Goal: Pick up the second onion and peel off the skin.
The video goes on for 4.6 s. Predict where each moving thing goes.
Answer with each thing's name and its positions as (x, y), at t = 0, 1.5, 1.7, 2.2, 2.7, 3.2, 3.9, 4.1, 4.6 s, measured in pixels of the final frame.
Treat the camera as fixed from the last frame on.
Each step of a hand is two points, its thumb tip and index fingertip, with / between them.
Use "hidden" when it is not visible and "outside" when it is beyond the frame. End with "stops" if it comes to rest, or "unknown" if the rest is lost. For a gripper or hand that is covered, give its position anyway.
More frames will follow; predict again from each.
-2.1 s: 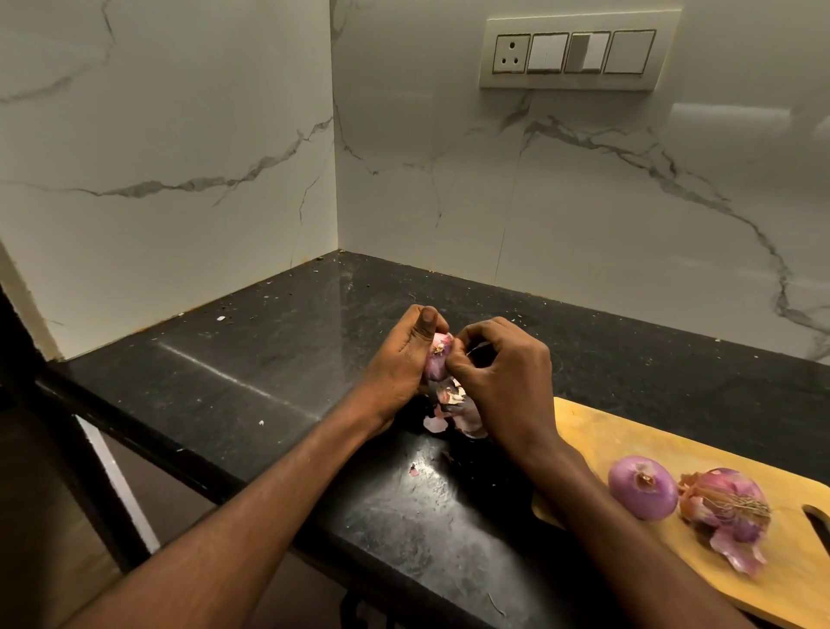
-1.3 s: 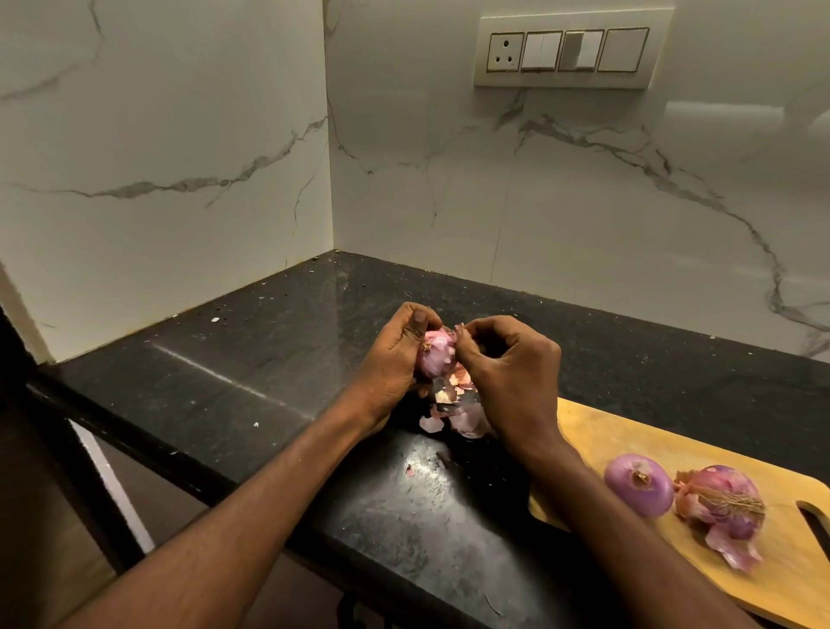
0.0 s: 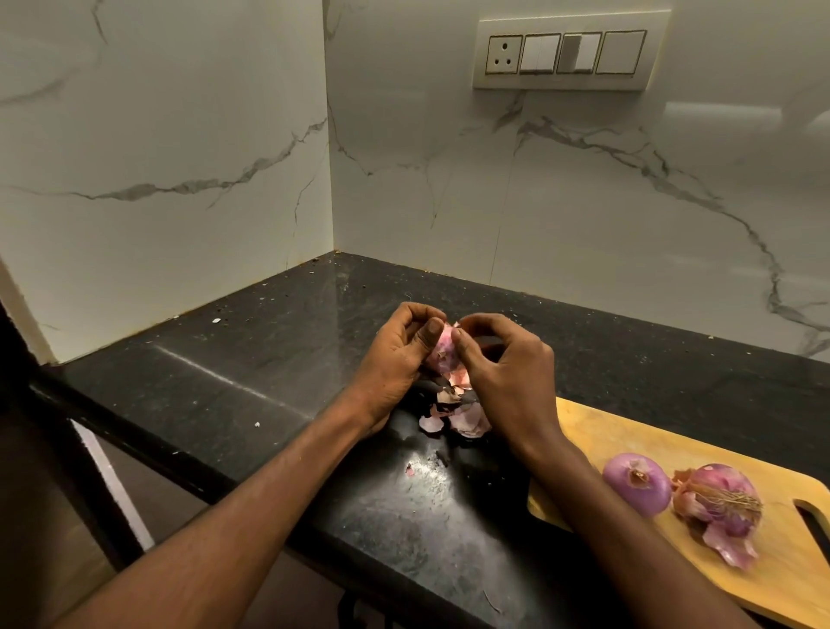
left hand: (439, 321)/(442, 322) (440, 333)/(438, 335) (437, 329)/(436, 334) (439, 336)/(435, 336) (439, 335)/(437, 330) (436, 336)/(438, 329) (447, 335)/(444, 333) (452, 342)/(446, 336) (447, 345)/(446, 339)
right hand: (457, 337)/(461, 327) (455, 350)/(457, 330) (454, 347)/(456, 325) (448, 349)/(456, 340) (452, 347)/(452, 322) (463, 344)/(460, 332) (456, 350)/(456, 334) (451, 354)/(459, 353) (464, 349)/(473, 352)

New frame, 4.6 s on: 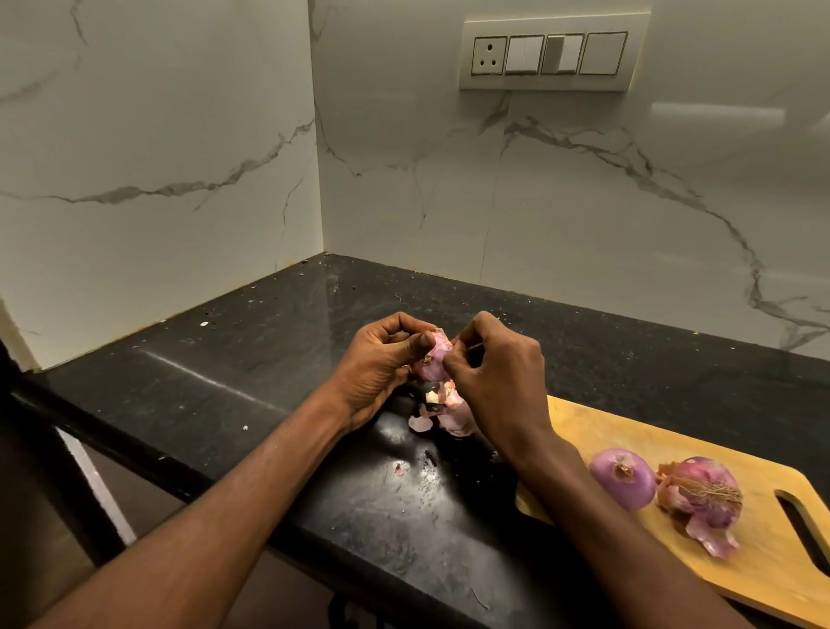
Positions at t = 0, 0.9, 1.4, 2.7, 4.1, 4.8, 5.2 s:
small red onion: (434, 357) (427, 350) (422, 358) (429, 344) (442, 346) (458, 349) (465, 352)
left hand: (435, 345)/(434, 339) (431, 333)/(433, 333) (429, 331)/(434, 334) (415, 319)/(428, 321) (428, 328)/(423, 330) (443, 342)/(443, 338) (451, 355)/(448, 347)
right hand: (452, 348)/(461, 352) (439, 343)/(444, 333) (438, 351)/(439, 334) (444, 331)/(455, 309) (457, 350)/(443, 314) (476, 326)/(456, 316) (481, 328)/(458, 319)

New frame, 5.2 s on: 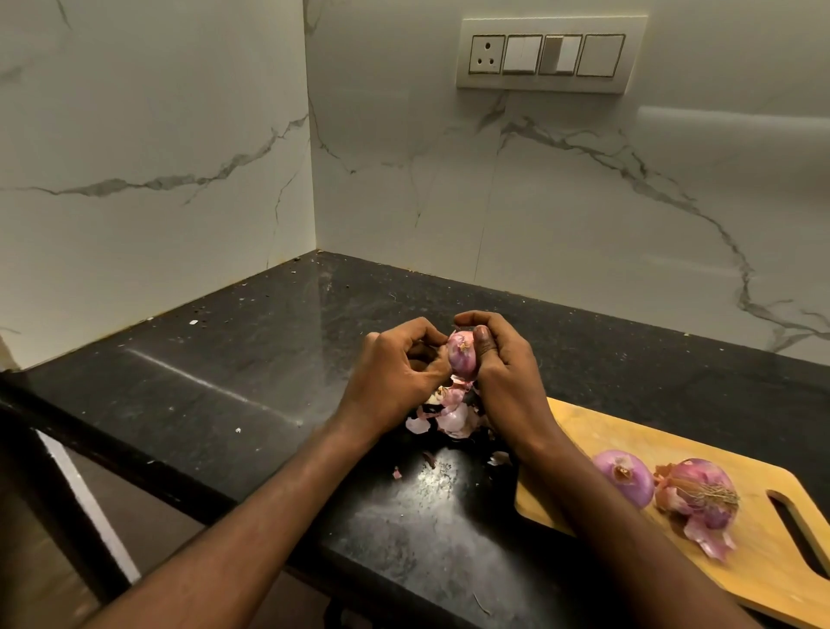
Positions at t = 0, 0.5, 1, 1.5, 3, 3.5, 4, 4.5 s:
left hand: (449, 356)/(446, 348) (438, 344)/(436, 347) (444, 346)/(431, 345) (440, 350)/(426, 336) (440, 342)/(441, 331) (442, 344)/(443, 336) (423, 338)/(427, 338) (447, 354)/(449, 335)
right hand: (480, 329)/(457, 320) (474, 334)/(453, 322) (475, 332)/(455, 321) (465, 359)/(449, 323) (480, 328)/(460, 318) (483, 321)/(463, 322) (480, 330)/(460, 321) (481, 328)/(470, 316)

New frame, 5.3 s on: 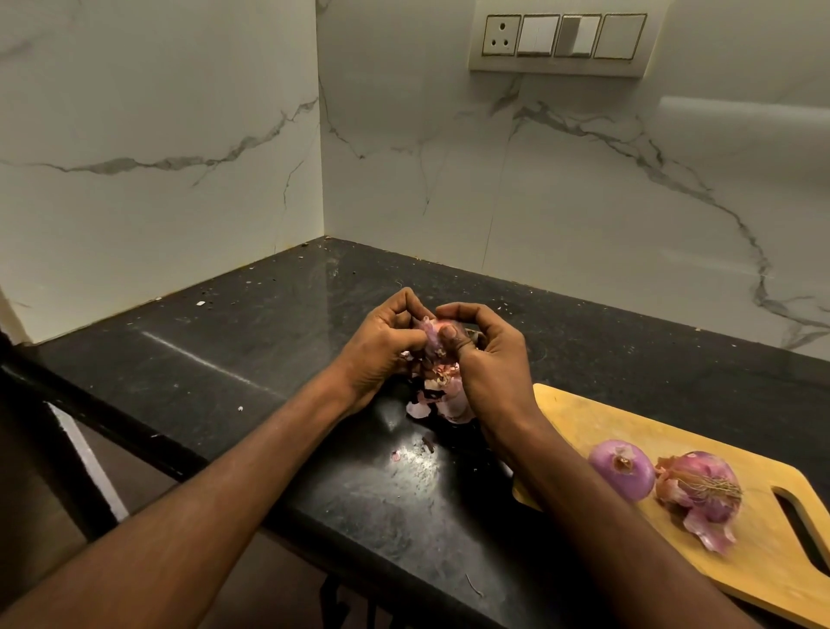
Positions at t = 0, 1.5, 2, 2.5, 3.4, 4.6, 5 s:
left hand: (430, 342)/(429, 325) (438, 335)/(430, 332) (435, 330)/(444, 324) (434, 329)/(443, 320) (434, 333)/(444, 312) stops
right hand: (448, 335)/(440, 313) (452, 325)/(441, 308) (476, 313)/(459, 303) (459, 317)/(456, 304) (449, 329)/(449, 306) (446, 332)/(448, 306) (452, 335)/(447, 305)

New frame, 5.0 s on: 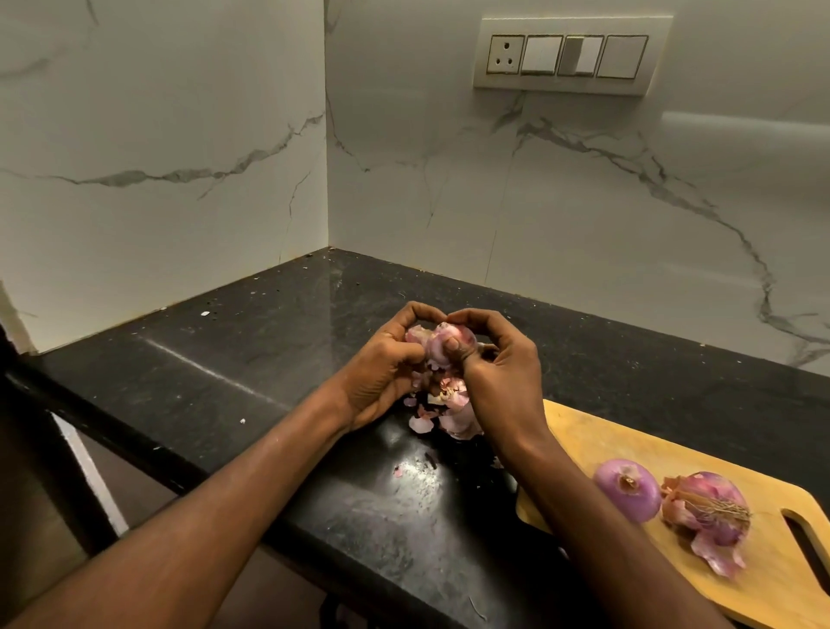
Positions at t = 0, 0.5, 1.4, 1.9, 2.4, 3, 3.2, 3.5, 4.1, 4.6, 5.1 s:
small red onion: (450, 346) (460, 341) (464, 339) (449, 349) (449, 348) (454, 348) (453, 348) (467, 342) (468, 349) (457, 360) (464, 353)
left hand: (430, 358)/(447, 323) (444, 355)/(454, 324) (447, 341)/(453, 331) (436, 353)/(433, 338) (435, 348)/(438, 336) (441, 350)/(442, 342) (444, 351)/(442, 340) (438, 347)/(451, 337) (449, 345)/(451, 338) (452, 358)/(439, 347) (446, 347)/(443, 345)
right hand: (455, 349)/(450, 320) (467, 338)/(462, 314) (482, 327)/(470, 313) (451, 349)/(440, 321) (456, 339)/(450, 319) (464, 336)/(459, 319) (464, 336)/(459, 319) (485, 329)/(471, 317) (490, 316)/(465, 323) (467, 329)/(449, 327) (484, 318)/(459, 325)

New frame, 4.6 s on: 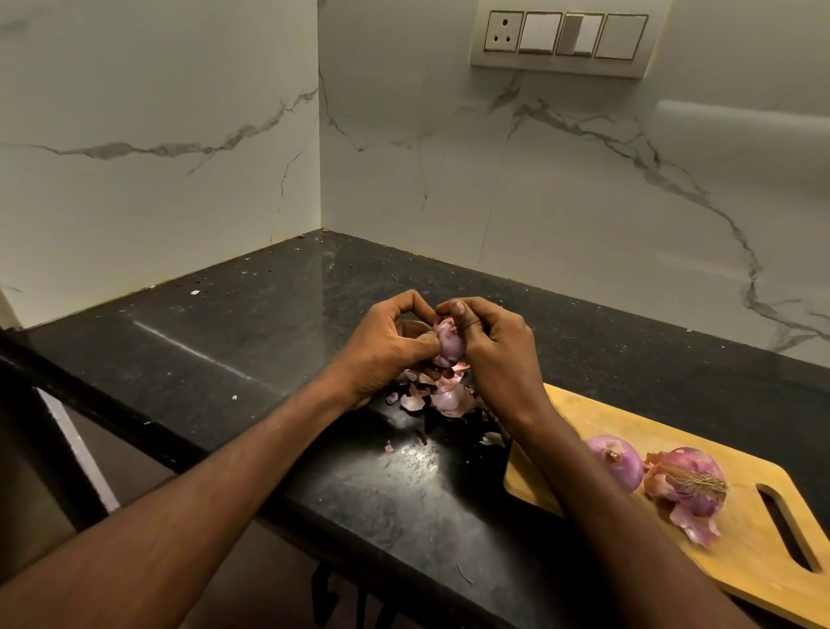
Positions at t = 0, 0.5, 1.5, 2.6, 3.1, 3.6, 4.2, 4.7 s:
small red onion: (449, 340) (457, 333) (458, 330) (445, 337) (441, 339) (448, 328) (461, 327) (455, 333)
left hand: (444, 338)/(432, 328) (438, 327)/(436, 326) (440, 327)/(431, 325) (435, 341)/(430, 323) (433, 341)/(425, 324) (433, 318)/(438, 312) (438, 331)/(439, 326) (434, 335)/(428, 336)
right hand: (459, 309)/(441, 307) (476, 298)/(452, 305) (480, 297)/(454, 304) (459, 319)/(443, 309) (450, 326)/(436, 311) (470, 311)/(452, 302) (480, 311)/(461, 301) (474, 321)/(451, 306)

